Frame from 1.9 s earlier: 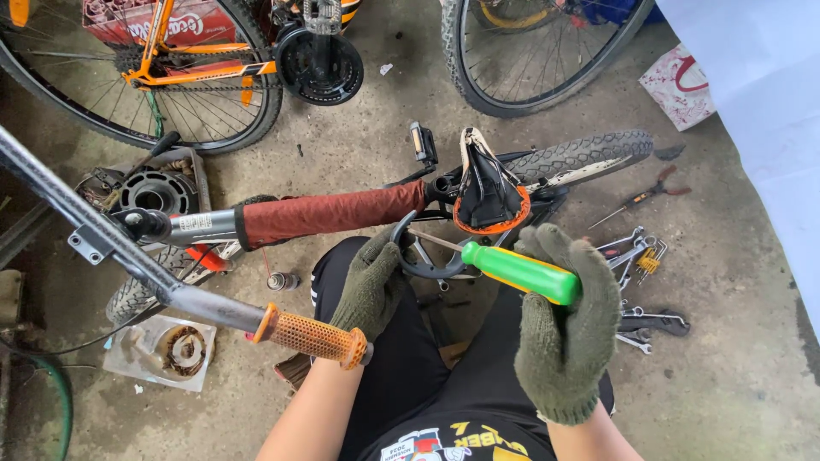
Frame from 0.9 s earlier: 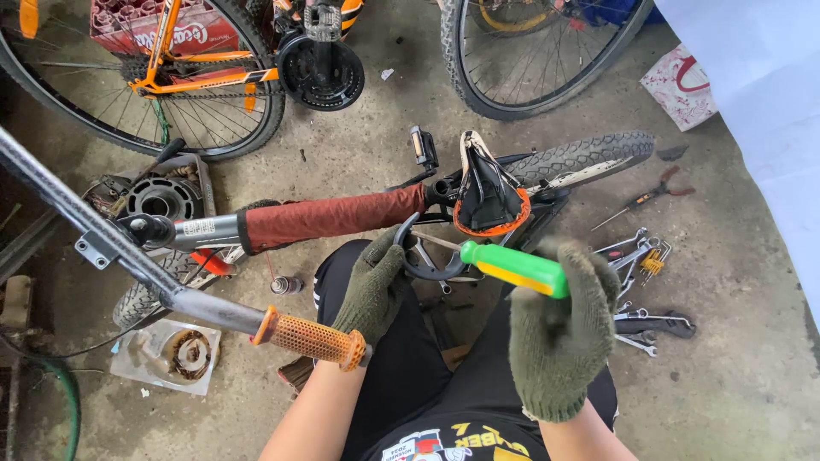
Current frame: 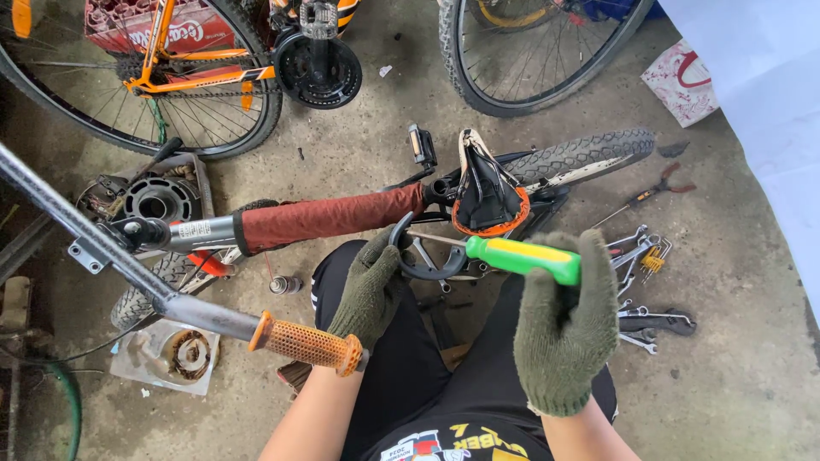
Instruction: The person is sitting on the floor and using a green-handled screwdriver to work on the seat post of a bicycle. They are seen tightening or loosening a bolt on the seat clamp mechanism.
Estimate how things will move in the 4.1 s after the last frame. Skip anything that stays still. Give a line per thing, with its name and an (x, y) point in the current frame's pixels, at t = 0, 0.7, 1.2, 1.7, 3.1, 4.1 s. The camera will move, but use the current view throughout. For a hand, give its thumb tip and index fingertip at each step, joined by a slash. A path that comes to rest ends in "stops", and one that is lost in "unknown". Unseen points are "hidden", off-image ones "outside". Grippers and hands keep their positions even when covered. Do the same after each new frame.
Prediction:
green and yellow screwdriver: (507, 255) (510, 262) (512, 262) (512, 264) (516, 271) (512, 259)

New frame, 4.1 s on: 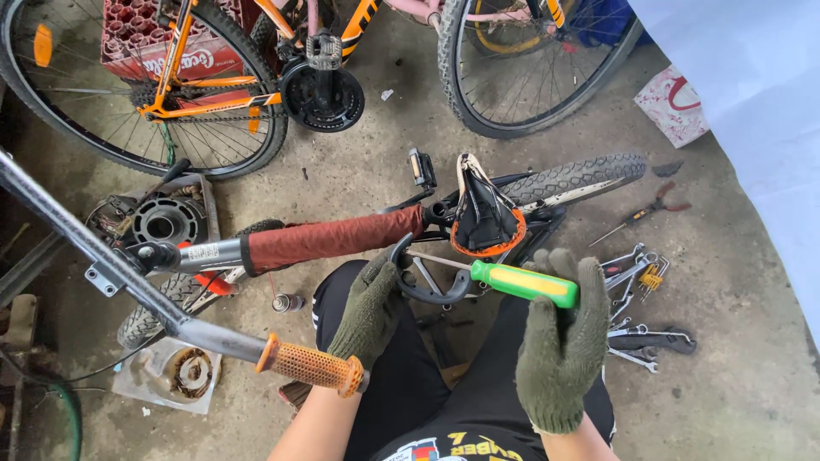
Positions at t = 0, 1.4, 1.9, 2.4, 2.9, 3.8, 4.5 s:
green and yellow screwdriver: (509, 279) (513, 271) (458, 275) (458, 281) (469, 282) (483, 323) (484, 323)
curved grey saddle bumper: (423, 293) (425, 293) (423, 274) (430, 273) (434, 276) (437, 282) (440, 295)
left hand: (392, 269)/(403, 248) (398, 269)/(406, 250) (422, 283)/(421, 262) (436, 291)/(434, 268) (437, 298)/(417, 254) (441, 300)/(428, 258) (444, 323)/(429, 285)
right hand: (539, 302)/(583, 262) (481, 266)/(486, 244) (424, 272)/(433, 263) (437, 276)/(441, 266) (440, 277)/(442, 267) (451, 284)/(444, 283) (445, 289)/(445, 289)

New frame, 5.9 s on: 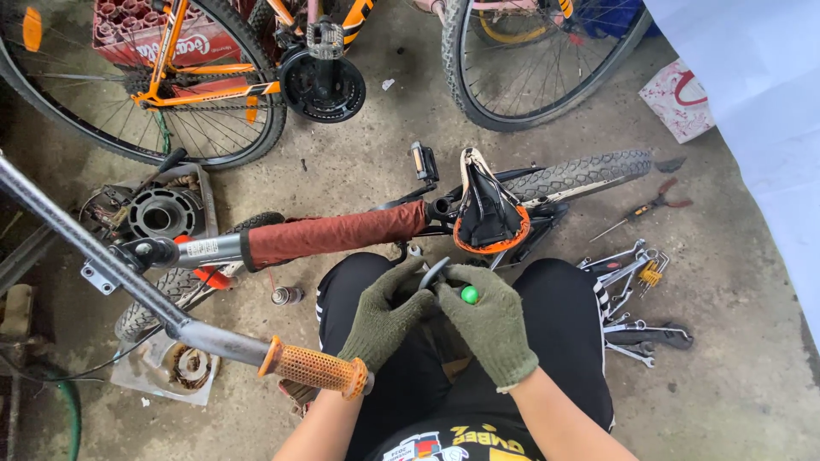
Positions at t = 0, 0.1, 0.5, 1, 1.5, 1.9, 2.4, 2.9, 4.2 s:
left hand: (434, 295)/(425, 265) (435, 297)/(426, 264) (437, 302)/(430, 270) (434, 296)/(425, 263) (436, 293)/(437, 281) stops

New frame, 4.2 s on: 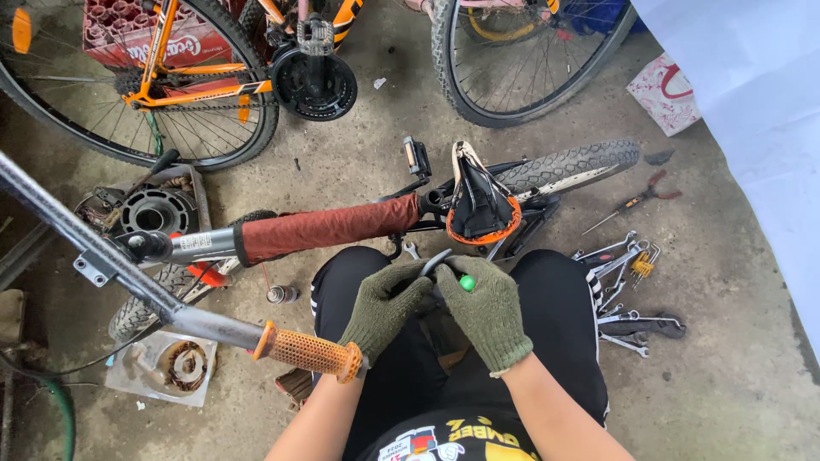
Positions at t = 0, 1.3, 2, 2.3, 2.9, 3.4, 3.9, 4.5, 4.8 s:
green and yellow screwdriver: (468, 283) (475, 287) (496, 300) (502, 306) (489, 311) (483, 307) (494, 302) (512, 296) (504, 307)
curved grey saddle bumper: (433, 266) (431, 287) (415, 345) (422, 334) (423, 350) (431, 335) (425, 359) (408, 345) (409, 339)
small metal screw: hidden hidden (450, 281) (459, 286) (455, 286) hidden hidden (473, 290) (472, 308)
left hand: (433, 282)/(431, 269) (421, 275)/(425, 267) (410, 276)/(425, 256) (437, 311)/(451, 268) (442, 299)/(454, 279) (451, 297)/(454, 285) (448, 295)/(454, 293) (415, 271)/(426, 272) (411, 263)/(426, 264)
right hand: (434, 268)/(444, 265) (442, 275)/(449, 265) (451, 289)/(456, 278) (459, 302)/(467, 284) (462, 307)/(466, 285) (466, 306)/(464, 280) (461, 306)/(458, 276) (460, 310)/(473, 279) (453, 328)/(467, 297)

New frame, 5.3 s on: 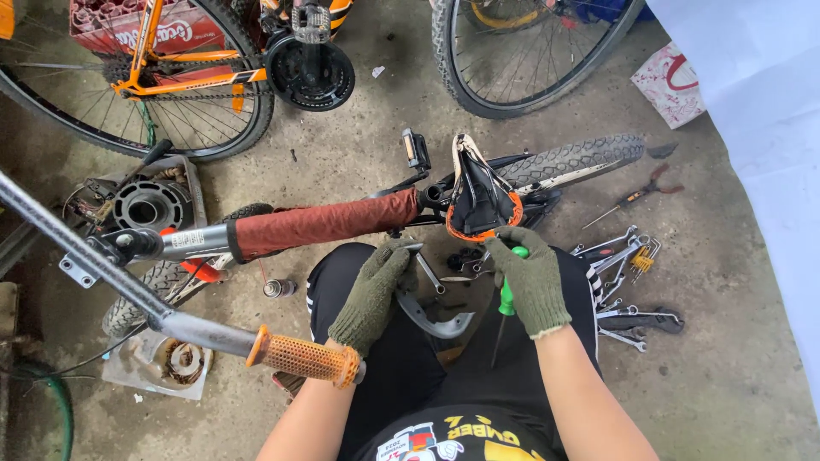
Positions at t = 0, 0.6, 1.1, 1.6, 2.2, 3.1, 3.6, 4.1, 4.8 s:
green and yellow screwdriver: (507, 301) (511, 270) (521, 267) (580, 317) (642, 307) (535, 262) (502, 258) (495, 261) (537, 285)
curved grey saddle bumper: (420, 316) (446, 296) (456, 292) (460, 275) (525, 258) hidden hidden hidden hidden
black bicycle saddle with orange rim: (480, 199) (480, 199) (480, 199) (480, 199) (480, 199) (490, 186) (492, 188) (506, 188) (547, 219)
left hand: (405, 254)/(413, 255) (422, 261)/(431, 246) (421, 254)/(426, 242) (423, 241)/(426, 234) (439, 236)/(419, 232) (478, 214)/(461, 213) (466, 224)/(461, 225) (476, 231)/(469, 224) (511, 242)/(486, 230)
right hand: (491, 239)/(502, 233) (483, 211)/(493, 209) (496, 210)/(504, 209) (509, 255)/(500, 244) (583, 251)/(585, 241) (550, 260)/(559, 253) (518, 251)/(527, 253) (502, 249)/(507, 258) (542, 265)/(541, 272)

